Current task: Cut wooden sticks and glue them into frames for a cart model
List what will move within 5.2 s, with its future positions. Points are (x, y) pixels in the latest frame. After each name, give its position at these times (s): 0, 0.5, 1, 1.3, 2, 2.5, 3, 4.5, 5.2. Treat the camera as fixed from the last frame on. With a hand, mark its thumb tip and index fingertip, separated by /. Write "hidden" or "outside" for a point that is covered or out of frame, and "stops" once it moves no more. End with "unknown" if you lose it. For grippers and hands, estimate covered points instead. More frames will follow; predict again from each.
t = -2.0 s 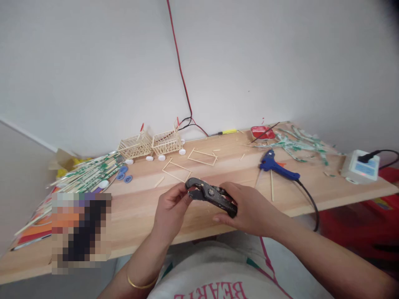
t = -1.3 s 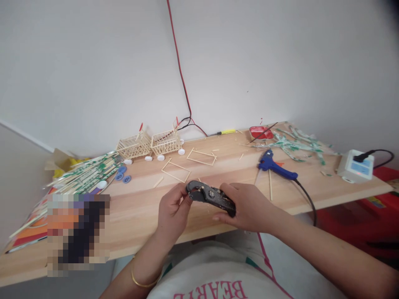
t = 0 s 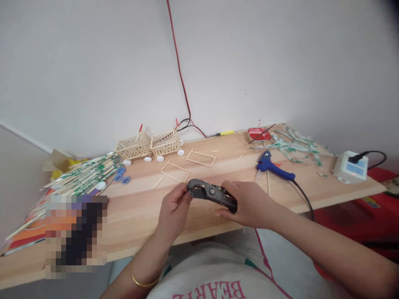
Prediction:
black metal cutting pliers: (212, 193) (218, 179) (227, 186) (229, 180) stops
short wooden stick: (190, 191) (161, 193) (172, 187) (172, 189) stops
short wooden stick: hidden (196, 189) (196, 189) (196, 189) (198, 190) (201, 191) (207, 198) (207, 191) hidden
short wooden stick: hidden (201, 185) (201, 185) (201, 185) (202, 194) (203, 191) (210, 197) (210, 190) hidden
left hand: (193, 192)/(198, 189) (165, 194)/(166, 194) (175, 185)/(174, 190) (192, 189)/(197, 190) (198, 194)/(197, 196) (206, 189)/(205, 183) (208, 194)/(210, 199) (205, 195)/(205, 195) (204, 201)/(206, 199)
right hand: (219, 209)/(228, 199) (225, 195)/(232, 188) (234, 202)/(241, 197) (232, 195)/(239, 186) (228, 199)/(228, 170) (224, 189)/(218, 185) (209, 199)/(205, 199) (203, 194)/(203, 192) (205, 199)/(204, 201)

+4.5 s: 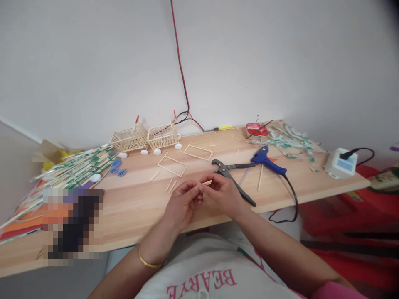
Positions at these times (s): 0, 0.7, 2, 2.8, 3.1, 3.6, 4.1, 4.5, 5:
short wooden stick: (204, 184) hidden (200, 192) (203, 190) (203, 191) (204, 194) (203, 187) (200, 184) (197, 185)
short wooden stick: (208, 183) hidden (202, 192) (205, 191) (206, 192) (207, 194) (206, 187) (202, 184) (200, 185)
left hand: (202, 188)/(202, 188) (201, 193)/(203, 191) (200, 194)/(203, 193) (200, 194)/(204, 193) (200, 194)/(203, 194) (207, 190)/(209, 193) (209, 189)/(207, 193) (203, 186)/(202, 190) (200, 189)/(200, 189)
right hand: (200, 187)/(200, 185) (202, 191)/(201, 194) (204, 195)/(202, 196) (207, 195)/(203, 192) (202, 193)/(203, 195) (207, 186)/(208, 190) (216, 181)/(214, 178) (234, 190)/(233, 166) (237, 193)/(230, 173)

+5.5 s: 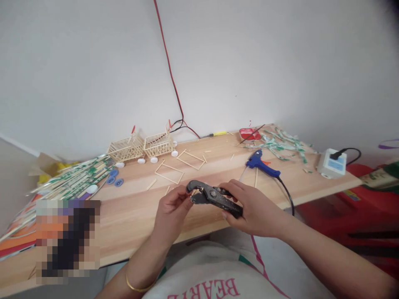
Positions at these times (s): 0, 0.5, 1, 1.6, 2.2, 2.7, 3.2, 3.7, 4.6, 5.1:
left hand: (195, 198)/(195, 194) (196, 200)/(198, 196) (194, 199)/(195, 201) (195, 199)/(197, 202) stops
right hand: (227, 212)/(217, 191) (229, 214)/(219, 197) (220, 214)/(222, 204) (218, 211)/(224, 206) (217, 214)/(223, 208) (217, 214)/(224, 210) (216, 216)/(222, 209) (216, 214)/(222, 209) (215, 215)/(223, 213) (216, 215)/(223, 208)

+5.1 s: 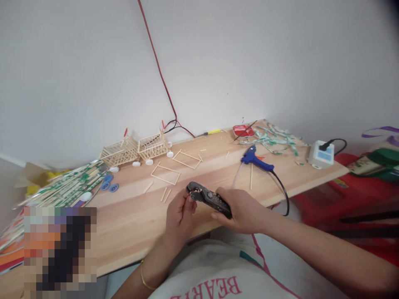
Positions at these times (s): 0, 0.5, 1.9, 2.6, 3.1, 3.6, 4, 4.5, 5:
black metal cutting pliers: (209, 197) (210, 198) (210, 198) (217, 180) (203, 164) (195, 167) (205, 186) stops
short wooden stick: (193, 192) (194, 191) (191, 195) (196, 192) (192, 190) (185, 193) (184, 190) stops
left hand: (191, 198)/(196, 203) (192, 199)/(197, 202) (190, 196)/(195, 200) (194, 195)/(198, 195) (194, 191)/(198, 192) (187, 191)/(188, 188) (186, 192)/(189, 191) (193, 190)/(195, 190) (192, 191)/(195, 192)
right hand: (215, 214)/(221, 206) (215, 215)/(223, 208) (216, 217)/(222, 207) (217, 198)/(224, 198) (203, 187)/(203, 183) (202, 184)/(202, 182) (211, 202)/(210, 189) (215, 204)/(218, 193) (213, 204)/(218, 194)

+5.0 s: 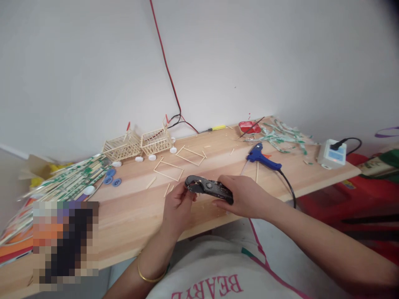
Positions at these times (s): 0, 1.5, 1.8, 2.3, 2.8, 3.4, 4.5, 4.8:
black metal cutting pliers: (209, 186) (208, 186) (206, 184) (205, 183) (204, 182) (210, 171) (205, 184) (205, 184)
left hand: (196, 189)/(200, 190) (194, 190)/(198, 195) (192, 188)/(195, 193) (191, 187)/(195, 190) (191, 185)/(195, 187) stops
right hand: (217, 202)/(223, 192) (214, 199)/(220, 191) (214, 195)/(219, 188) (213, 196)/(216, 185) (212, 192)/(218, 185) (214, 187)/(220, 183) (213, 197)/(215, 185) (212, 197)/(218, 187)

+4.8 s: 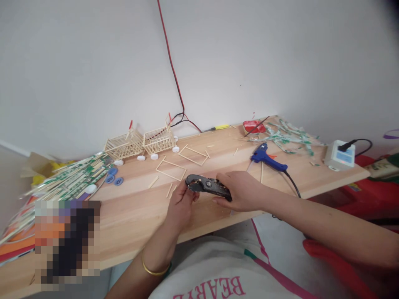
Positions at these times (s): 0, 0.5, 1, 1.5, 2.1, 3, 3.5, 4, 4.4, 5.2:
black metal cutting pliers: (209, 185) (210, 185) (209, 186) (210, 186) (218, 159) (229, 163) (230, 159) stops
short wooden stick: (191, 184) (190, 188) (189, 189) (190, 189) (195, 182) (188, 181) (179, 182) (152, 186) (170, 190) hidden
short wooden stick: hidden hidden hidden hidden hidden (195, 198) (197, 189) (199, 182) (176, 193) hidden
left hand: (195, 185)/(200, 185) (197, 186)/(202, 187) (196, 187)/(200, 187) (197, 188)/(200, 186) (195, 184)/(197, 185) (191, 181)/(192, 186) (181, 181)/(182, 185) (154, 187)/(155, 186) (168, 190)/(168, 195) (162, 192)/(162, 196)
right hand: (216, 198)/(222, 187) (220, 199)/(219, 187) (219, 198)/(222, 188) (220, 197)/(225, 188) (219, 174)/(231, 169) (242, 163)/(240, 160) (207, 182)/(203, 177) (199, 177)/(200, 178) (185, 190)/(180, 191) (185, 167)/(183, 170)

